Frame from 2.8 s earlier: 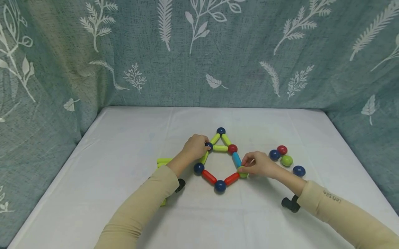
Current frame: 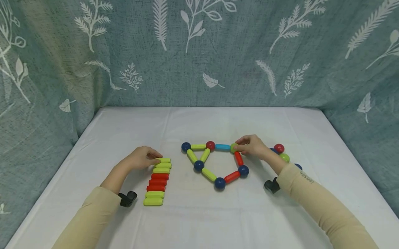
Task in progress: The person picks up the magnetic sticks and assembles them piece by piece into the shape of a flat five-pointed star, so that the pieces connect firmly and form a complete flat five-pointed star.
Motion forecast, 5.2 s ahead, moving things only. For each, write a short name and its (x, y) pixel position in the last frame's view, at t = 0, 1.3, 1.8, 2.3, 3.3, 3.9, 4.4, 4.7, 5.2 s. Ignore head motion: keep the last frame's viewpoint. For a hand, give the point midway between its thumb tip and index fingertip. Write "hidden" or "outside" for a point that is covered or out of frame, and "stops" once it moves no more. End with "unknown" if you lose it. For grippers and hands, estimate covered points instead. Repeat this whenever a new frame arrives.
lime green magnetic stick: (163, 160) (194, 133) (212, 134) (215, 136) (216, 136) (216, 136) (212, 137) (206, 139) (196, 146)
left hand: (154, 159) (186, 134) (203, 135) (206, 138) (186, 141) (183, 144) (180, 149) (179, 159) (182, 174)
right hand: (227, 145) (228, 146) (227, 146) (227, 145) (229, 147) (233, 164) (235, 162) (236, 154) (232, 144)

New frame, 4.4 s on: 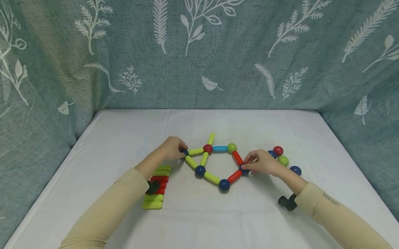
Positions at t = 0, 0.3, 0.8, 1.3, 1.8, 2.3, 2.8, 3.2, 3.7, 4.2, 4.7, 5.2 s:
lime green magnetic stick: (211, 139) (205, 141) (196, 148) (191, 156) stops
lime green magnetic stick: (163, 168) (163, 168) (163, 168) (163, 168) (163, 168) (163, 168) (164, 167) (173, 154) (193, 143) (199, 144) stops
left hand: (179, 152) (178, 161) (181, 177) (188, 188) (178, 175) (154, 165) (154, 166) (163, 154) (183, 143) (188, 143) (187, 141) (192, 166)
right hand: (234, 164) (235, 157) (231, 147) (226, 141) stops

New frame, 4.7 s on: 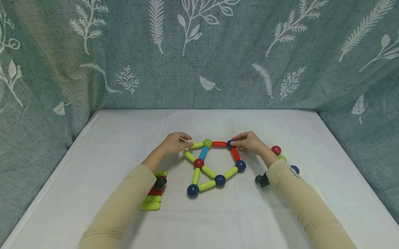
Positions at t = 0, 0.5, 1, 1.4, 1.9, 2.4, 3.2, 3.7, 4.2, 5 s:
lime green magnetic stick: (189, 156) (189, 156) (189, 156) (190, 153) (200, 142) (209, 140) stops
lime green magnetic stick: (196, 145) (196, 146) (196, 146) (198, 144) (213, 138) (222, 142) stops
red magnetic ball: (276, 150) (276, 150) (276, 150) (276, 150) (276, 150) (276, 150) (276, 150) (276, 150) (276, 150) (267, 140)
left hand: (185, 142) (190, 166) (189, 189) (185, 184) (174, 164) (173, 152) stops
right hand: (223, 141) (223, 141) (222, 140) (224, 143) (233, 155) (231, 169) (237, 164) (264, 142) (267, 148) (258, 137)

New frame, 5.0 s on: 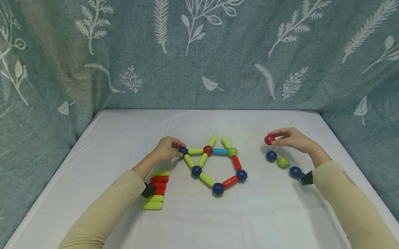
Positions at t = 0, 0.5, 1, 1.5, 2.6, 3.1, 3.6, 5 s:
lime green magnetic stick: (213, 140) (213, 140) (213, 140) (213, 140) (213, 140) (213, 140) (212, 142) (193, 155)
lime green magnetic stick: (226, 142) (226, 142) (226, 142) (226, 142) (226, 142) (226, 142) (223, 141) (198, 145)
red magnetic ball: (269, 140) (234, 132) (220, 130) (220, 133) (221, 134) (221, 134) (216, 133) (187, 146)
left hand: (177, 150) (177, 150) (176, 151) (177, 150) (177, 150) (177, 150) (176, 155) (187, 188)
right hand: (260, 138) (227, 130) (213, 129) (212, 133) (230, 147) (233, 170) (234, 166) (227, 141)

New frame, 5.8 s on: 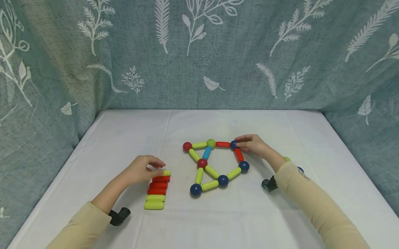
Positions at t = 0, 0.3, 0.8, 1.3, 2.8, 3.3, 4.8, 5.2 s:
lime green magnetic stick: (195, 155) (195, 155) (195, 155) (195, 155) (195, 155) (195, 155) (194, 158) (194, 165)
lime green magnetic stick: (199, 145) (199, 145) (199, 145) (199, 145) (199, 145) (199, 145) (197, 148) (194, 153)
red magnetic ball: (188, 147) (188, 147) (188, 147) (188, 147) (188, 147) (188, 147) (186, 150) (182, 160)
lime green magnetic stick: (163, 173) (162, 173) (164, 170) (187, 137) (217, 136) (217, 135) (215, 137) (207, 137)
left hand: (158, 168) (155, 170) (157, 168) (180, 137) (208, 136) (193, 139) (182, 148) (179, 158)
right hand: (228, 141) (228, 142) (228, 142) (228, 141) (227, 142) (228, 141) (235, 161) (235, 154)

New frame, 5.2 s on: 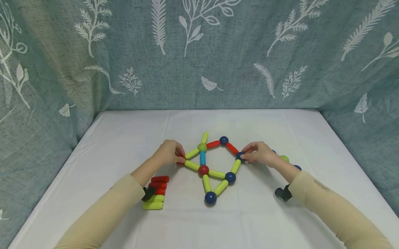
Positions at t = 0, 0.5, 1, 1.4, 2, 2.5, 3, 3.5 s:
lime green magnetic stick: (192, 165) (196, 174) (202, 179) (204, 182) stops
lime green magnetic stick: (193, 154) (191, 162) (193, 169) stops
red magnetic ball: (180, 160) (182, 173) (187, 182) (189, 186) stops
lime green magnetic stick: (205, 138) (197, 142) (193, 148) (190, 151) stops
red magnetic stick: (160, 179) (160, 179) (160, 179) (160, 179) (160, 179) (160, 179) (164, 171) (186, 143)
left hand: (178, 158) (180, 171) (184, 181) (186, 185) (160, 169) (154, 176) (157, 169) (178, 142)
right hand: (233, 154) (230, 147) (227, 143) (224, 142) stops

